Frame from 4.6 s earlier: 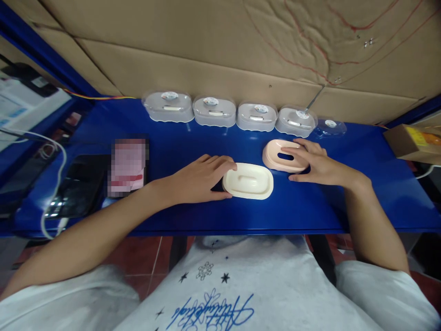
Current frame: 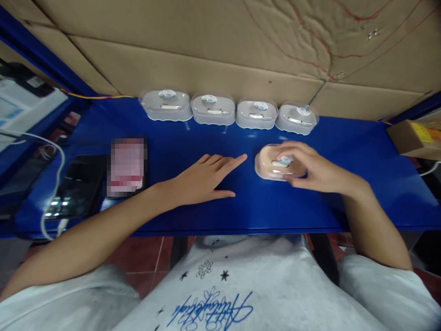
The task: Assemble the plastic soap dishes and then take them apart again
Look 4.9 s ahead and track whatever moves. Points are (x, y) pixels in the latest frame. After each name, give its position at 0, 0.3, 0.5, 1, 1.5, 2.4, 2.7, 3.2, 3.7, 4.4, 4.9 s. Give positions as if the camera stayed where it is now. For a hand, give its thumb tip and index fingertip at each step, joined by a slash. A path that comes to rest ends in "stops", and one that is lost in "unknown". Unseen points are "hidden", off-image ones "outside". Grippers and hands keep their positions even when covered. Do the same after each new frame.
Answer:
pink slotted soap tray: (278, 164) (326, 148) (333, 136) (326, 123) (361, 126) stops
cream soap dish base: (279, 165) (327, 148) (333, 137) hidden hidden hidden hidden hidden hidden hidden hidden
clear soap dish lid: (280, 160) (328, 144) (335, 133) (327, 119) (363, 121) stops
clear soap dish lid: (165, 101) (165, 101) (165, 101) (165, 101) (169, 100) (198, 111) (192, 135) (249, 182) (229, 148) (198, 112) (193, 112)
gray slotted soap tray: (167, 108) (167, 108) (167, 108) (167, 108) (171, 107) (200, 117) (194, 141) (253, 189) (243, 180) (241, 176) (243, 176)
cream soap dish base: hidden hidden hidden hidden hidden hidden hidden (245, 189) (240, 178) stops
left hand: (235, 192)/(244, 156) (234, 191)/(244, 160) (234, 192)/(244, 163) (200, 145)/(200, 116) (186, 126)/(178, 100) (204, 135)/(209, 115) (194, 153)/(203, 135) (248, 204)/(259, 174) (231, 167)/(230, 135) (206, 122)/(205, 104) (227, 133)/(228, 115)
right hand: (286, 179)/(276, 160) (330, 154)/(327, 136) (339, 145)/(334, 132) (330, 134)/(326, 115) (286, 161)/(268, 152) (269, 174)/(256, 171) (269, 174)/(254, 171) (258, 207)/(252, 163) (257, 197)/(260, 149) (257, 194)/(254, 152) (257, 194)/(251, 154)

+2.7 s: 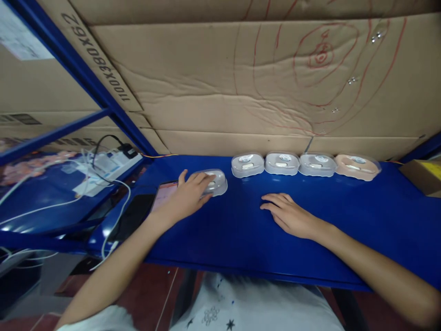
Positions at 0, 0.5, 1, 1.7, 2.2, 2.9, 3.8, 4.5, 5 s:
clear soap dish lid: (210, 180) (252, 220) (236, 190) (218, 162) stops
gray slotted soap tray: (211, 185) (252, 225) (245, 217) (245, 213) (246, 213) (247, 214) (249, 213) (233, 186) (210, 177)
cream soap dish base: hidden (249, 226) (244, 217) (244, 213) (245, 213) (246, 213) (246, 213) (244, 215) (244, 216)
left hand: (211, 194)/(219, 180) (252, 243)/(261, 212) (236, 205)/(236, 180) (223, 169)/(223, 156) (237, 177)/(238, 164) (169, 198)/(169, 192) (250, 234)/(255, 199) (235, 200)/(234, 185) (229, 199)/(235, 182)
right hand: (273, 214)/(258, 210) (262, 247)/(253, 202) (262, 236)/(260, 191) (262, 233)/(256, 193) (261, 233)/(254, 194) (262, 232)/(254, 197) (259, 233)/(256, 193) (259, 231)/(258, 190) (258, 232)/(254, 195)

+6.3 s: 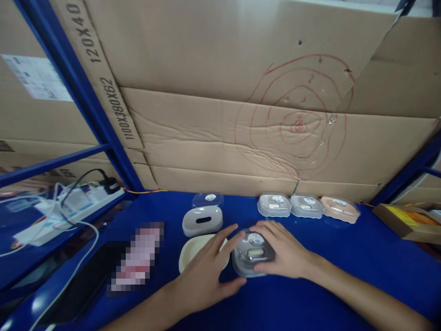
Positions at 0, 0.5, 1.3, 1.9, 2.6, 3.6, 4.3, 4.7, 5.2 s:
clear soap dish lid: (252, 248) (245, 210) (241, 203) stops
gray slotted soap tray: (253, 257) (261, 289) (257, 288) (258, 293) (277, 238) (246, 222) stops
cream soap dish base: (255, 254) (261, 289) (257, 287) (259, 291) (278, 297) (249, 246) stops
clear soap dish lid: (274, 202) (274, 202) (274, 202) (274, 202) (274, 202) (271, 202) (252, 236) (265, 268) (270, 203)
gray slotted soap tray: (274, 208) (274, 208) (274, 208) (274, 208) (274, 208) (270, 208) (249, 243) (260, 277) (261, 284)
cream soap dish base: hidden hidden hidden hidden hidden hidden (248, 243) (258, 278) (263, 288)
left hand: (238, 281)/(244, 236) (244, 330)/(263, 281) outside/(259, 268) outside/(256, 262) (255, 314)/(266, 305) (237, 270)/(245, 270) (247, 286)/(226, 224) (254, 319)/(246, 245) (253, 329)/(251, 249)
right hand: (253, 278)/(247, 233) (243, 223)/(243, 202) (268, 329)/(249, 273) outside/(251, 277) (280, 249)/(277, 233) (273, 218)/(269, 195) (261, 271)/(252, 223) (281, 307)/(269, 243) (269, 212)/(269, 198)

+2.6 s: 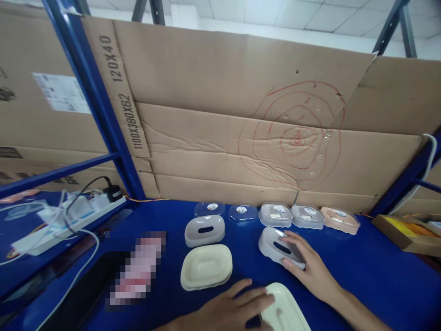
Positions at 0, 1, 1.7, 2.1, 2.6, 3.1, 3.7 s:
gray slotted soap tray: (281, 248) (250, 231) stops
cream soap dish base: (284, 311) (252, 257) stops
clear soap dish lid: (276, 212) (273, 212) (258, 244) (271, 277) (272, 213) stops
gray slotted soap tray: (276, 217) (273, 217) (256, 250) (269, 284) (268, 290) (266, 289) (290, 236)
cream soap dish base: hidden hidden (253, 253) (264, 289) (267, 298) (262, 310) (264, 303)
left hand: outside/(272, 321) (241, 282)/(250, 282) (253, 297)/(232, 232) outside/(252, 254) outside/(256, 258) outside/(254, 253) outside/(259, 259)
right hand: (284, 260)/(280, 243) (275, 228)/(271, 204) (267, 281)/(257, 231) (289, 320)/(274, 252) (272, 222)/(271, 207) outside/(257, 288) (292, 254)/(287, 239)

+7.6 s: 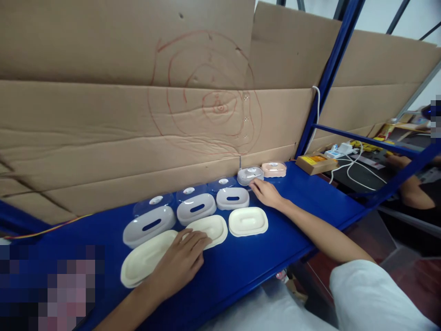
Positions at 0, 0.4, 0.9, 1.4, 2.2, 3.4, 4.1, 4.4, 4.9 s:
cream soap dish base: (248, 222) (247, 221) (246, 220) (240, 229) (222, 228) (214, 224) stops
clear soap dish lid: (250, 173) (250, 173) (250, 173) (250, 173) (250, 173) (249, 187) (232, 223) (228, 249) (253, 179)
gray slotted soap tray: (250, 177) (250, 177) (250, 177) (250, 177) (250, 177) (248, 192) (231, 229) (226, 254) (233, 279)
cream soap dish base: hidden hidden hidden hidden hidden (248, 192) (230, 228) (225, 252) (233, 278)
left hand: (198, 246)/(213, 242) (205, 248)/(211, 246) (205, 253)/(214, 241) (183, 262)/(176, 228) (190, 264)/(189, 224) (210, 271)/(218, 241) (217, 270)/(206, 224) (217, 283)/(213, 233) (213, 319)/(231, 263)
right hand: (250, 185)/(248, 188) (250, 214)/(261, 219) (245, 210)/(246, 213) (239, 232)/(229, 214) (229, 221)/(219, 209) (248, 201)/(249, 181) (237, 248)/(229, 215) (240, 275)/(221, 237) (253, 185)/(251, 177)

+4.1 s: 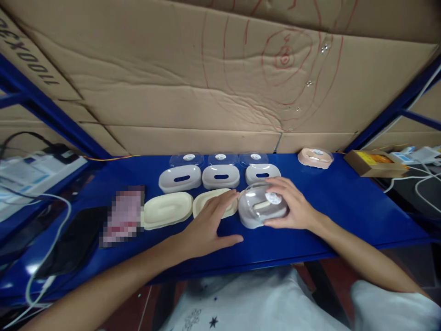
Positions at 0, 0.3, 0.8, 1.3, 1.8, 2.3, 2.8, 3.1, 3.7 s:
clear soap dish lid: (264, 201) (256, 224) (287, 163) (283, 160) stops
gray slotted soap tray: (262, 207) (253, 228) (256, 252) (257, 248) (246, 230) (253, 221) (306, 170) (303, 178) (291, 175)
cream soap dish base: (262, 206) (252, 225) (255, 251) (256, 247) (247, 229) (248, 239) (261, 247) (261, 249) (261, 245)
left hand: (241, 238)/(239, 194) (238, 249)/(245, 205) (229, 276)/(258, 239) (236, 276)/(255, 235) (233, 242)/(237, 212) (240, 252)/(237, 202) (239, 256)/(249, 247) (240, 259)/(247, 250) (243, 260)/(240, 248)
right hand: (263, 226)/(264, 193) (262, 251)/(252, 211) (287, 169)/(285, 160) (289, 165)/(284, 160) (261, 269)/(241, 221) (272, 251)/(250, 216) (308, 184)/(308, 166) (314, 190)/(301, 174) (289, 193)/(280, 172)

